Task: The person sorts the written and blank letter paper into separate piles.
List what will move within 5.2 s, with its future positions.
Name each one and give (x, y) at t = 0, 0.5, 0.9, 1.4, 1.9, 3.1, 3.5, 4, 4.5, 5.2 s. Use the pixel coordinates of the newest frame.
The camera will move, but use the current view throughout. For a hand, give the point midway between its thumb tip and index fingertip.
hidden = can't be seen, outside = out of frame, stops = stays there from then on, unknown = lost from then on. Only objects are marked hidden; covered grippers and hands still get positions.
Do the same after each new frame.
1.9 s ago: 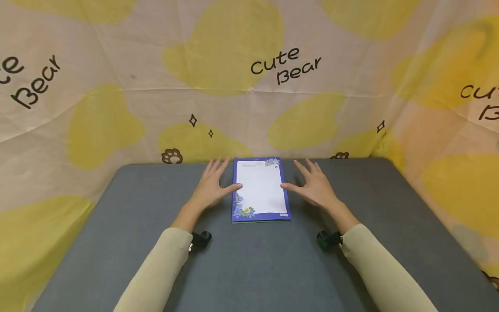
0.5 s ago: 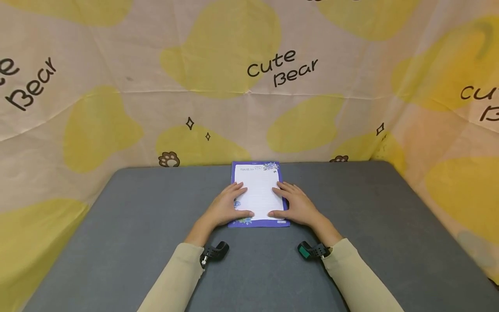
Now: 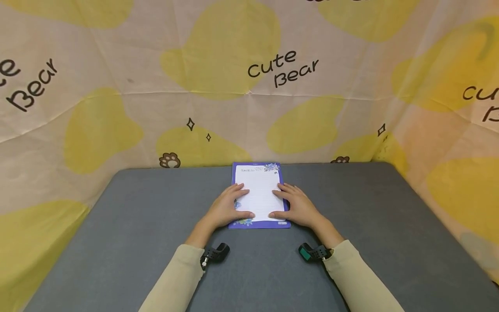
left hand: (248, 203) (248, 202) (248, 202) (248, 202) (249, 205) (247, 200) (247, 197) (250, 198) (240, 186) (243, 187)

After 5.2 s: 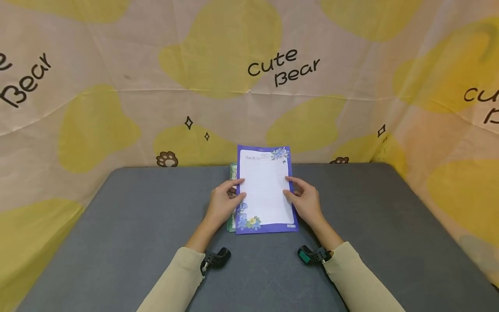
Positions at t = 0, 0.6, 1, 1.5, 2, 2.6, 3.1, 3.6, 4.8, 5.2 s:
purple-bordered letter paper with writing: (266, 188) (284, 182) (296, 178) (302, 184) (302, 186) (301, 187) (303, 187) (306, 187) (306, 192) (308, 192)
left hand: (242, 187) (261, 181) (273, 176) (280, 184) (283, 191) (280, 191) (282, 189) (285, 192) (287, 196) (289, 198)
right hand: (282, 184) (302, 177) (316, 173) (322, 181) (322, 183) (322, 183) (324, 182) (329, 182) (325, 187) (315, 188)

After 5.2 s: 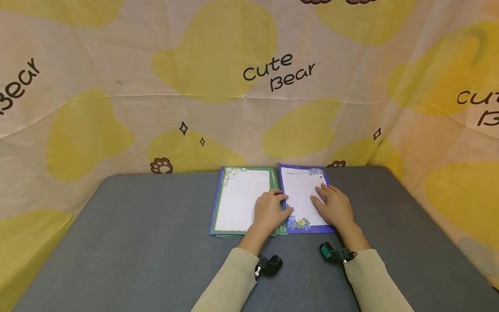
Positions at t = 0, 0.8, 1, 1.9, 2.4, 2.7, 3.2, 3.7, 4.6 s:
left hand: (288, 203) (260, 191) (246, 191) (234, 202) unknown

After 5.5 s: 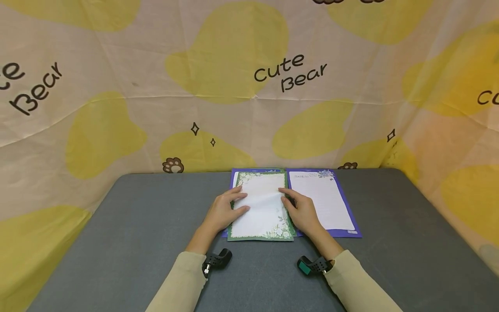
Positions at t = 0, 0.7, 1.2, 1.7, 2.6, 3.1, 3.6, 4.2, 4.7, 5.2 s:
green-bordered blank letter paper: (260, 204) (260, 199) (260, 197) (261, 196) (263, 195) (266, 193) (264, 186) (225, 168) (206, 171) (199, 179)
left hand: (245, 201) (234, 188) (235, 188) (236, 189) (239, 191) (242, 187) (237, 176) (196, 161) (175, 162) (170, 169)
right hand: (277, 194) (276, 193) (278, 192) (280, 192) (283, 191) (286, 189) (285, 178) (248, 159) (232, 167) (224, 175)

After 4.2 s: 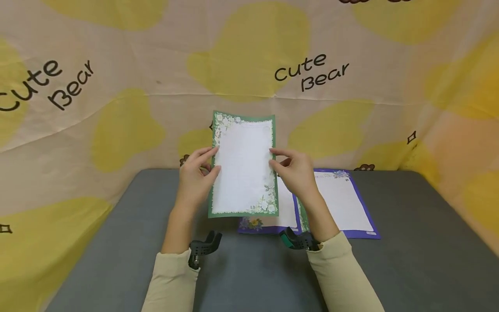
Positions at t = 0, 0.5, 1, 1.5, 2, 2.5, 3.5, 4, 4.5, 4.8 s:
green-bordered blank letter paper: (244, 166) (226, 167) (219, 175) (215, 183) (215, 191) (215, 198) stops
left hand: (216, 157) (197, 158) (190, 165) (189, 172) (190, 179) (191, 187) (205, 192) (222, 195) (228, 190) (243, 189)
right hand: (267, 157) (251, 164) (242, 173) (236, 180) (235, 189) (234, 195) (230, 198) (233, 194) (257, 194) (276, 195)

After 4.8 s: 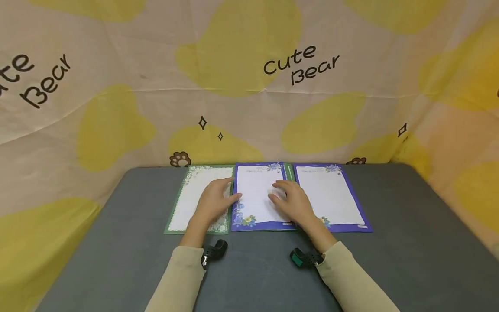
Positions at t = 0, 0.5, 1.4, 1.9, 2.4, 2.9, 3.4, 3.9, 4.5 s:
purple-bordered letter paper with writing: (262, 195) (262, 195) (263, 196) (262, 198) (262, 197) (264, 196) (266, 193) (266, 190) (273, 187)
left hand: (235, 186) (246, 199) (247, 197) (253, 201) (252, 198) (252, 194) (252, 192) (238, 179) (242, 180)
right hand: (268, 191) (267, 197) (269, 196) (267, 197) (271, 191) (281, 179) (281, 179) (283, 175) (290, 174)

